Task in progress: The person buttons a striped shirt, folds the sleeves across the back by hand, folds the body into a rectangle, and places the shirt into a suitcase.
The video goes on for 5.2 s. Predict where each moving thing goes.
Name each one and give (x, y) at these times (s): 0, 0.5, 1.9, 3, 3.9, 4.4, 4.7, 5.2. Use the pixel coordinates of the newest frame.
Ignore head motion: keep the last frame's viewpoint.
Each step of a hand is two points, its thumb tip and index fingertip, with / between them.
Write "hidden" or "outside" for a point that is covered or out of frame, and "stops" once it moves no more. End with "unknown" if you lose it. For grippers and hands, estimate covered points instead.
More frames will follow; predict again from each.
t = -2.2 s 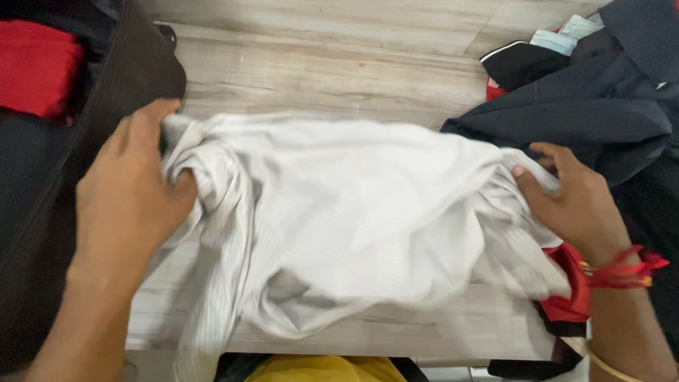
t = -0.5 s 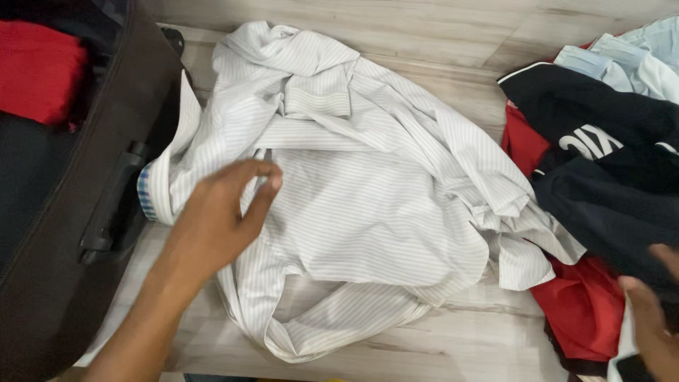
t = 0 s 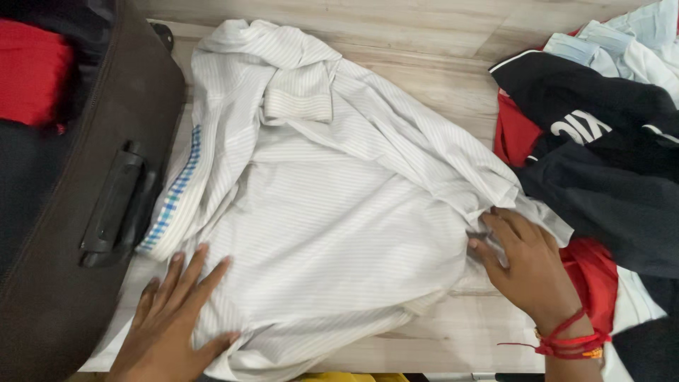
white striped long-sleeve shirt: (334, 207) (317, 225) (339, 186) (336, 162) (371, 211) (384, 275) stops
left hand: (244, 316)/(230, 247) (228, 231)/(219, 207) (268, 84)/(251, 60) (251, 60)/(232, 42) outside/(422, 331) outside outside outside
right hand: (473, 242)/(484, 216) (459, 217)/(483, 182) (542, 80)/(541, 82) (517, 16)/(530, 10) (528, 300)/(527, 284) (596, 365)/(584, 339) (488, 364)/(494, 324) (521, 344)/(541, 298)

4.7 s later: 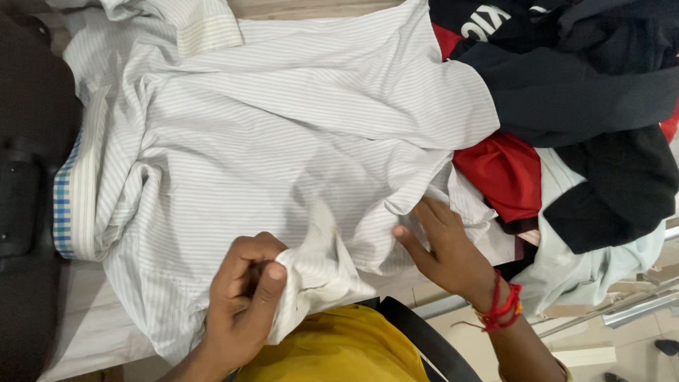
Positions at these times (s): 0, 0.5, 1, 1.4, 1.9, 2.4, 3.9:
white striped long-sleeve shirt: (271, 159) (279, 163) (296, 166) (280, 174) (272, 173) (270, 170) (280, 140)
left hand: (285, 270)/(291, 270) (320, 357)/(313, 356) (168, 327)/(147, 349) (104, 381)/(93, 349) (150, 358)/(132, 331) (136, 75)/(115, 66) (303, 43)/(293, 12)
right hand: (397, 232)/(401, 201) (427, 213)/(442, 173) (449, 312)/(459, 286) (445, 298)/(447, 287) (455, 279)/(458, 273) (402, 44)/(400, 17) (450, 227)/(463, 200)

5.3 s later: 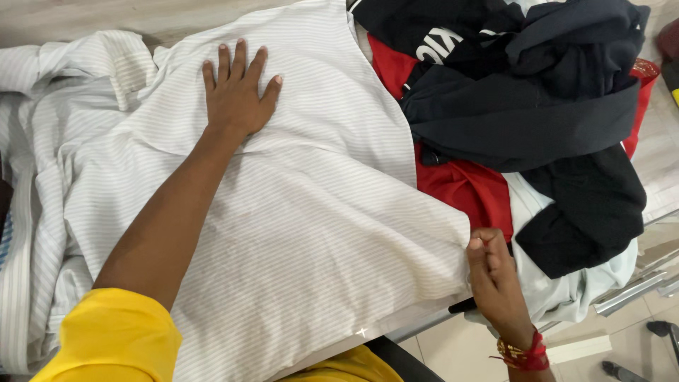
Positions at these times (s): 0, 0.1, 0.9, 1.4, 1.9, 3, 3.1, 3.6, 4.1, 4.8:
white striped long-sleeve shirt: (233, 191) (231, 192) (231, 203) (219, 199) (206, 206) (138, 254) (143, 256) (156, 248) (185, 253) (213, 207)
left hand: (279, 79)/(262, 49) (279, 77)/(260, 48) (324, 53)/(329, 18) (319, 48)/(316, 22) (283, 62)/(289, 50) (59, 69)/(42, 55) (76, 76)/(49, 57) (94, 68)/(102, 65) (195, 12)/(206, 38) (312, 99)/(311, 85)
right hand: (474, 245)/(467, 250) (477, 249)/(469, 247) (459, 249)/(468, 225) (463, 181)/(477, 157) (479, 175)/(492, 158) (348, 376)/(337, 358) (353, 379)/(341, 370) outside/(286, 373) (454, 313)/(451, 277) (428, 297)/(437, 280)

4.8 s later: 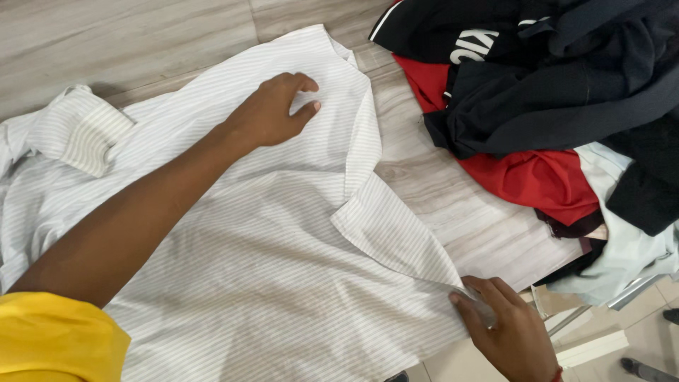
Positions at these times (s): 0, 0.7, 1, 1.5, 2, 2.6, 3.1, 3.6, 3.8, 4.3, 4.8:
white striped long-sleeve shirt: (228, 223) (242, 221) (236, 220) (222, 220) (227, 228) (208, 229) (210, 212) (168, 259) (168, 259) (182, 269) (150, 287)
left hand: (315, 101)/(313, 86) (378, 134)/(380, 130) (390, 86)/(391, 55) (186, 287)/(167, 249) (127, 359)/(109, 318) outside outside outside outside outside outside
right hand: (461, 301)/(469, 281) (425, 257)/(426, 248) (434, 219)/(433, 211) (398, 173)/(405, 139) (392, 187)/(415, 184) (242, 77)/(261, 37) (277, 69)/(283, 36) (229, 142)/(220, 114) (115, 203)/(97, 189) outside outside

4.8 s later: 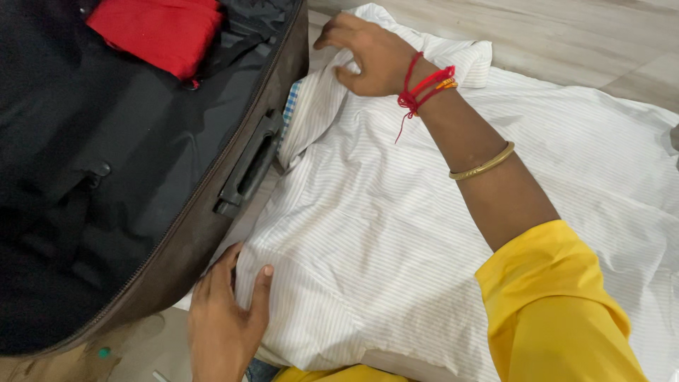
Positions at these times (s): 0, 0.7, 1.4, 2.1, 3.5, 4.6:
white striped long-sleeve shirt: (446, 212) (440, 214) (439, 196) (455, 182) (462, 220) (445, 228)
left hand: (263, 271)/(238, 250) (242, 304)/(252, 294) (383, 180)/(376, 145) (396, 75)/(381, 42) (305, 290)/(292, 248) (234, 337)/(249, 316)
right hand: (344, 69)/(326, 47) (352, 69)/(337, 40) (574, 122)/(601, 107) (612, 150)/(641, 137) (669, 378)/outside outside

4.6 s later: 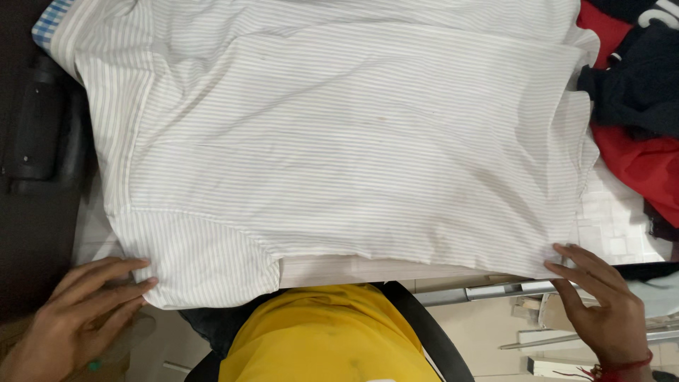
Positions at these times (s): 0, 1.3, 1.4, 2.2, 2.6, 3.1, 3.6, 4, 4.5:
white striped long-sleeve shirt: (329, 133) (330, 96) (331, 97) (310, 129) (310, 129) (287, 135) (291, 136) (288, 129) (316, 119)
left hand: (141, 312)/(150, 288) (120, 143)/(128, 109) (97, 168)/(97, 136) (187, 245)/(212, 231) (138, 214)/(201, 178) (147, 205)/(213, 187) (192, 169)/(239, 162) (137, 153)/(228, 155) (74, 161)/(184, 137)
right hand: (554, 281)/(549, 261) (555, 192)/(585, 176) (546, 197)/(570, 187) (231, 336)/(224, 285) (290, 291)/(278, 267) (234, 12)/outside outside (451, 322)/(465, 224) (558, 187)/(560, 154)

